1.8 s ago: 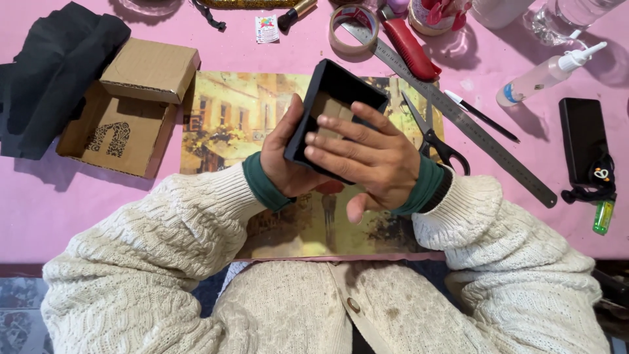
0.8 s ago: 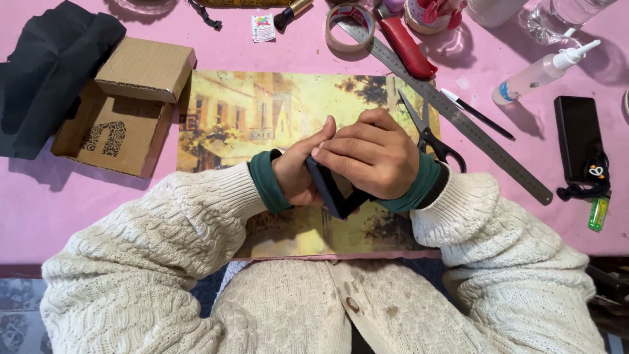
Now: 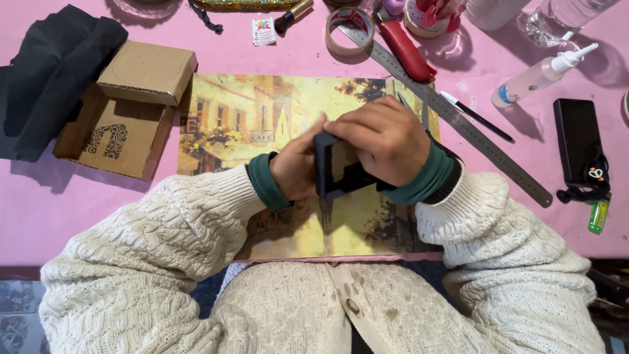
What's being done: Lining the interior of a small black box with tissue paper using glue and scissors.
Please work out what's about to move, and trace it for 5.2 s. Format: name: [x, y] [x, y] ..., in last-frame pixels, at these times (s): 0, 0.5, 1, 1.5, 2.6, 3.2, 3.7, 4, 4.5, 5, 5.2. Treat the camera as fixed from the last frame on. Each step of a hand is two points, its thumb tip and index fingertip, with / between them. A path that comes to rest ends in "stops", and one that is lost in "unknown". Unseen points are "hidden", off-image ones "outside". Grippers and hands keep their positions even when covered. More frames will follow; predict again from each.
small black box: [346, 165] [342, 140] [335, 149] [334, 151] [333, 133] [328, 127] [323, 122] [322, 120] [327, 124] [319, 128] [319, 128]
large crumpled black tissue sheet: [53, 76] [53, 76] [53, 76] [53, 76] [53, 76] [53, 76] [53, 76] [53, 76] [53, 76] [104, 37] [104, 42]
left hand: [316, 119]/[357, 144] [317, 111]/[324, 83] [322, 122]/[330, 106] [323, 125]/[330, 115] [326, 130]/[322, 87] [326, 171]/[324, 100] [330, 157]/[315, 110] [331, 152]/[314, 114] [330, 160]/[323, 114] [104, 55]/[77, 36] [80, 52]/[80, 43]
right hand: [343, 126]/[330, 123] [355, 109]/[344, 97] [339, 126]/[335, 114] [334, 129]/[332, 117] [369, 111]/[354, 98] [363, 112]/[353, 104] [334, 130]/[346, 111] [335, 125]/[349, 104] [376, 84]/[368, 85] [360, 95]/[364, 86] [360, 94]/[364, 86]

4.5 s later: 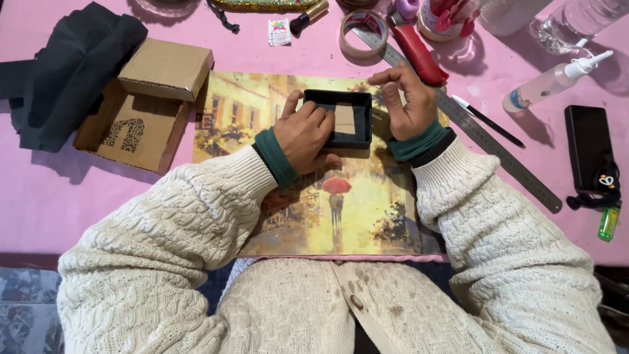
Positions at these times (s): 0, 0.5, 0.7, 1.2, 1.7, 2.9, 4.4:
smaller piece of black tissue paper: hidden hidden hidden hidden hidden [116, 118] [362, 184]
large crumpled black tissue sheet: [75, 71] [112, 29] [111, 35] [83, 38] [79, 74] [174, 72] [166, 94]
left hand: [335, 158]/[329, 112] [111, 48]/[85, 28] [87, 44]/[87, 35] [119, 77]/[118, 54] [39, 75]/[5, 61] [171, 175]/[161, 132] [338, 112]/[340, 105]
right hand: [384, 82]/[376, 83] [367, 93]/[371, 84] [368, 92]/[372, 84] [373, 92]/[377, 81] [374, 92]/[378, 81] [371, 99]/[377, 88] [396, 176]/[384, 153]

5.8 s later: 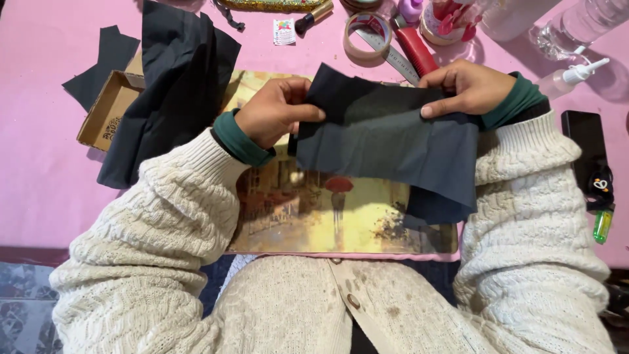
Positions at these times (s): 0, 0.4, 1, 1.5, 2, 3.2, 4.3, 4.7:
smaller piece of black tissue paper: [393, 138] [384, 127] [366, 129] [388, 129] [411, 144] [359, 179] [352, 150] [364, 168]
left hand: [317, 116]/[321, 101] [329, 129]/[341, 106] [302, 124]/[325, 101] [324, 117]/[309, 104] [332, 146]/[330, 135] [348, 155]/[350, 144] [349, 178]/[352, 168] [336, 136]/[336, 125]
right hand: [427, 115]/[414, 107] [418, 112]/[408, 101] [412, 113]/[408, 111] [431, 114]/[423, 107] [445, 119]/[428, 108] [381, 138]/[364, 138] [374, 135]/[366, 141] [389, 138]/[385, 127]

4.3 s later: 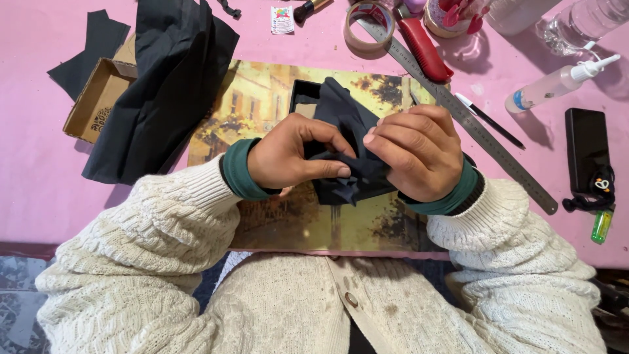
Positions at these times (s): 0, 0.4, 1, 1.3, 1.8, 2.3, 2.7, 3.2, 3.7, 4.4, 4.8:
small black box: [308, 101] [308, 101] hidden hidden hidden [260, 80] [313, 122] [308, 124] [305, 116] [312, 118] [310, 118]
smaller piece of black tissue paper: [349, 148] [361, 165] [355, 128] [354, 117] [357, 123] [362, 142] [376, 156] [368, 152] [367, 134] [368, 143] [368, 143]
left hand: [345, 175]/[348, 166] [332, 133]/[332, 122] [293, 80]/[288, 80] [292, 94]/[287, 84] [294, 105]/[279, 97] [221, 64]/[218, 57] [279, 108]/[276, 101] [286, 111]/[276, 106] [290, 99]/[277, 87] [320, 139]/[332, 112] [315, 139]/[327, 113]
right hand: [372, 133]/[364, 138] [386, 135]/[382, 124] [388, 98]/[389, 89] [392, 87]/[396, 75] [397, 112]/[399, 107] [393, 124]/[391, 122] [369, 120]/[368, 114] [373, 131]/[372, 123] [364, 176]/[369, 167] [394, 137]/[393, 123] [465, 136]/[466, 116]

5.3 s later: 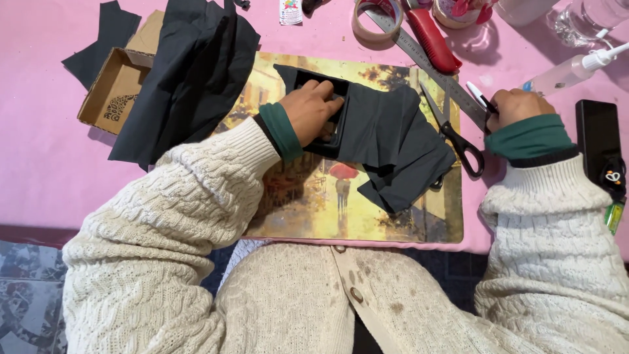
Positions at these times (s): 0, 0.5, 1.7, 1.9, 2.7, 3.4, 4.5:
black pen with white cap: [484, 100] [421, 80] [365, 152] [361, 178] [331, 163] [444, 76] [319, 22]
left hand: [325, 124]/[338, 96] [326, 131]/[341, 97] [330, 136]/[343, 97] [330, 135]/[343, 98] [326, 117]/[339, 95] [328, 120]/[338, 95] [333, 113]/[334, 106]
right hand: [499, 120]/[501, 112] [404, 80]/[404, 78] [353, 150]/[352, 146] [351, 170]/[347, 168] [322, 160]/[313, 150] [408, 77]/[409, 74] [316, 16]/[316, 16]

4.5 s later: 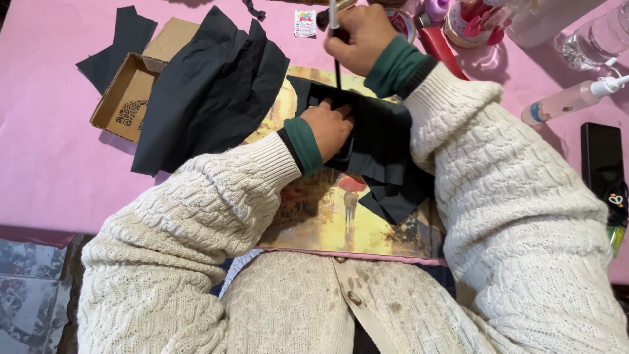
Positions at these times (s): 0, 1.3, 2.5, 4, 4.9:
small black box: [331, 120] [320, 109] [341, 113] hidden [334, 120]
black pen with white cap: [335, 44] [293, 59] [338, 171] [285, 54] [443, 20]
left hand: [341, 129]/[342, 123] [348, 130]/[349, 117] [343, 114]/[348, 102] [335, 102]/[335, 97] [328, 110]/[333, 92]
right hand: [331, 38]/[331, 38] [289, 69]/[290, 72] [332, 166]/[327, 158] [279, 65]/[287, 63] [418, 9]/[419, 1]

